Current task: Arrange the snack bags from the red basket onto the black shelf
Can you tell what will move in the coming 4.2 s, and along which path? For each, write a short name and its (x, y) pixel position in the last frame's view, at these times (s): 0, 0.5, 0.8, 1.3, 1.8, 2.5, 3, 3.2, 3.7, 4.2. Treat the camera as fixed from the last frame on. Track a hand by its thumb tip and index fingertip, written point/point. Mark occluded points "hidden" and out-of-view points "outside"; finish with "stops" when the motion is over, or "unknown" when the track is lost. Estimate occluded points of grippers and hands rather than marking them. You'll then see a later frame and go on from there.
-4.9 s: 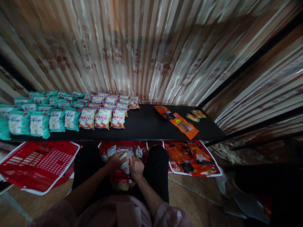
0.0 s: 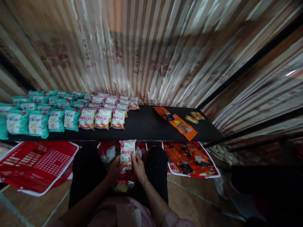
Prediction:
white snack bag with red lettering and striped edges: (127, 154) (126, 152) (126, 152) (126, 151) (130, 147) (134, 139) (135, 132) (136, 129) (136, 126) (137, 122)
left hand: (126, 162)/(126, 156) (125, 160)/(124, 155) (124, 159)/(124, 156) (124, 158)/(124, 154) (128, 154)/(128, 150) (131, 144)/(129, 141) (131, 137)/(130, 133) (132, 134)/(131, 131) (133, 130)/(131, 126) (133, 127)/(130, 123)
right hand: (133, 155)/(130, 157) (126, 165)/(128, 154) (126, 165)/(128, 153) (131, 157)/(128, 156) (135, 151)/(131, 150) (138, 142)/(136, 141) (140, 135)/(138, 135) (141, 132)/(138, 132) (141, 128)/(139, 129) (142, 124)/(141, 125)

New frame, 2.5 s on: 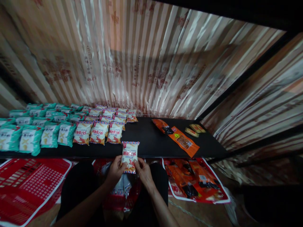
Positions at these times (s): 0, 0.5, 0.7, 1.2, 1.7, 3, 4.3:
white snack bag with red lettering and striped edges: (130, 156) (132, 148) (133, 145) (133, 141) (134, 136) (136, 124) (134, 119)
left hand: (127, 162)/(125, 158) (127, 153)/(127, 149) (128, 150)/(128, 146) (129, 145)/(127, 141) (130, 142)/(127, 137) (134, 134)/(131, 127) (133, 130)/(130, 122)
right hand: (134, 160)/(132, 159) (137, 151)/(134, 151) (137, 148)/(135, 148) (138, 143)/(136, 143) (139, 139)/(138, 138) (139, 128)/(139, 128) (138, 123)/(138, 121)

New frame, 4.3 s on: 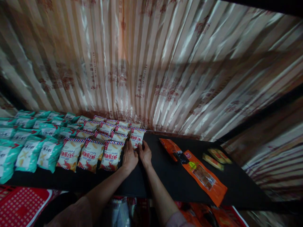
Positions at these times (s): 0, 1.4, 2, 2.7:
left hand: (134, 152)/(131, 141) (133, 160)/(133, 148) (131, 170)/(132, 158) (128, 183)/(132, 171)
right hand: (141, 144)/(141, 141) (142, 149)/(143, 146) (140, 159)/(139, 154) (137, 171)/(135, 165)

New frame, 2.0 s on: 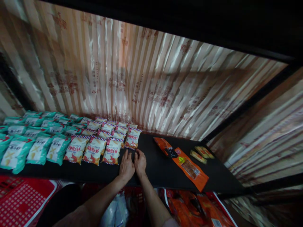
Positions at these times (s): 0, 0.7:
left hand: (130, 163)/(131, 153) (127, 173)/(130, 164)
right hand: (137, 153)/(136, 150) (135, 163)/(133, 158)

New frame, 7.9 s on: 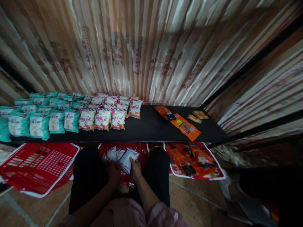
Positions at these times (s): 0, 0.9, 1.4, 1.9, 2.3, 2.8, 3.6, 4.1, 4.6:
left hand: (119, 166)/(118, 161) (122, 172)/(127, 162) (120, 168)/(125, 158) (121, 168)/(126, 158) (122, 170)/(126, 159) (124, 169)/(127, 159) (126, 164)/(127, 159) (126, 160)/(127, 159) (128, 159)/(129, 158)

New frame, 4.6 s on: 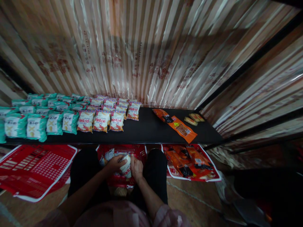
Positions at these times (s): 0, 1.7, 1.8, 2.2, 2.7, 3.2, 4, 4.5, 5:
white snack bag with red lettering and striped edges: (125, 165) (129, 159) (128, 158) (127, 156) (129, 153) (132, 149) (133, 142) (136, 137) (137, 131)
left hand: (127, 160)/(127, 160) (125, 160)/(126, 158) (124, 159)/(125, 157) (122, 156)/(123, 153) (124, 152)/(125, 149) (126, 155)/(127, 150) (128, 148)/(127, 145) (131, 144)/(130, 142) (130, 139)/(131, 137)

